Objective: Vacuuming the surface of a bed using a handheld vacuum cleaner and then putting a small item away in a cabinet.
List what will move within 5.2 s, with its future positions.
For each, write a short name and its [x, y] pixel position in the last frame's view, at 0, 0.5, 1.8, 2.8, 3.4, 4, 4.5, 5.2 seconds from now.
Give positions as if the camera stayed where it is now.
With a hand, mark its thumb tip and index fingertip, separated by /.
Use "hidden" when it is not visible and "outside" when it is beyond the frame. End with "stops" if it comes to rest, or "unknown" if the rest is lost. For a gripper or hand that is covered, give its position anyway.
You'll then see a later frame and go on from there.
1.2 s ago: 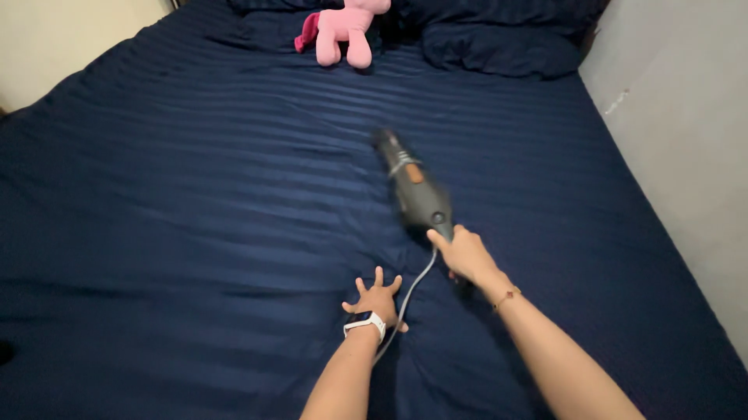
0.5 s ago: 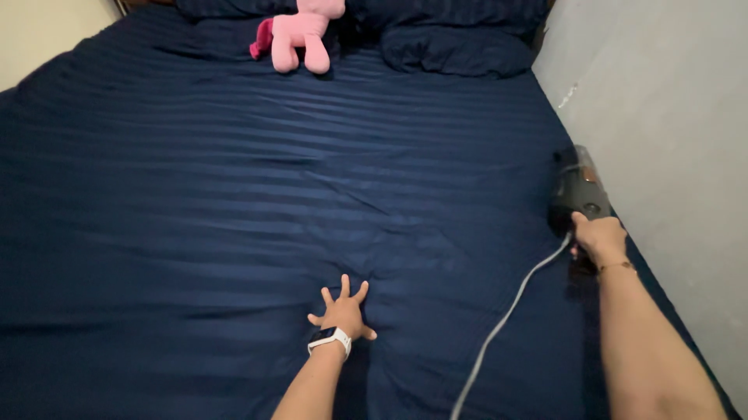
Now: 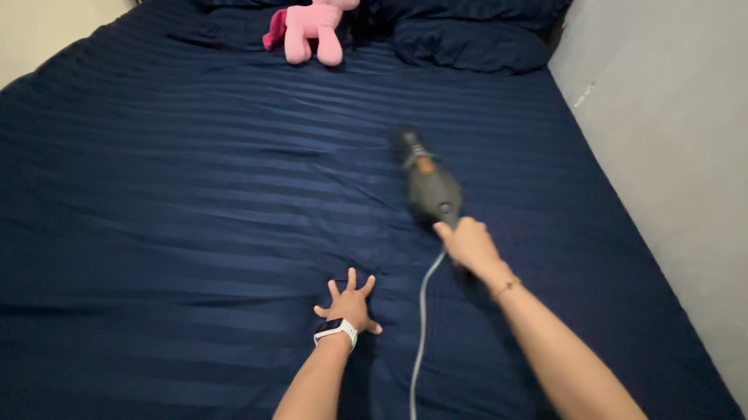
dark gray handheld vacuum cleaner: [431, 186] [440, 169] [353, 168] [403, 271] [186, 366] outside outside outside
left hand: [378, 336]/[374, 277] [375, 342]/[371, 281] [377, 336]/[369, 275] outside/[314, 381] outside outside outside outside
right hand: [437, 225]/[453, 246] [454, 198]/[474, 213] [381, 209]/[402, 207] [409, 338]/[420, 342] outside/[248, 419] outside outside outside

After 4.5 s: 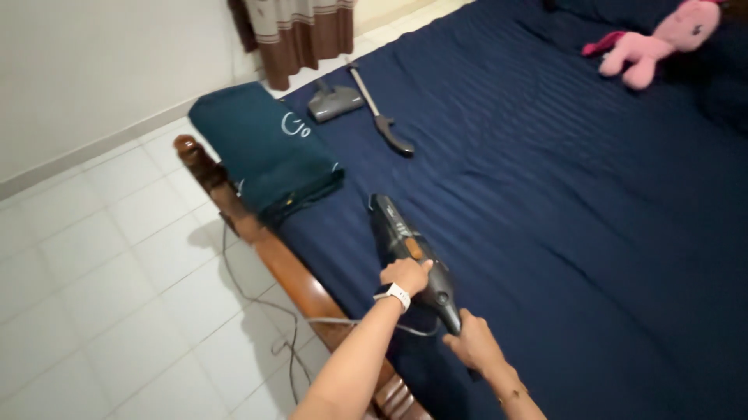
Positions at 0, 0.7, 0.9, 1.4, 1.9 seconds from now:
dark gray handheld vacuum cleaner: [411, 254] [341, 238] [362, 247] [508, 302] [563, 370]
left hand: [431, 262]/[413, 272] [361, 265]/[363, 250] [390, 296]/[387, 250] [520, 358]/[540, 329] [556, 409]/[577, 390]
right hand: [447, 337]/[459, 325] [378, 291]/[391, 280] [404, 302]/[419, 293] [535, 385]/[554, 387] outside

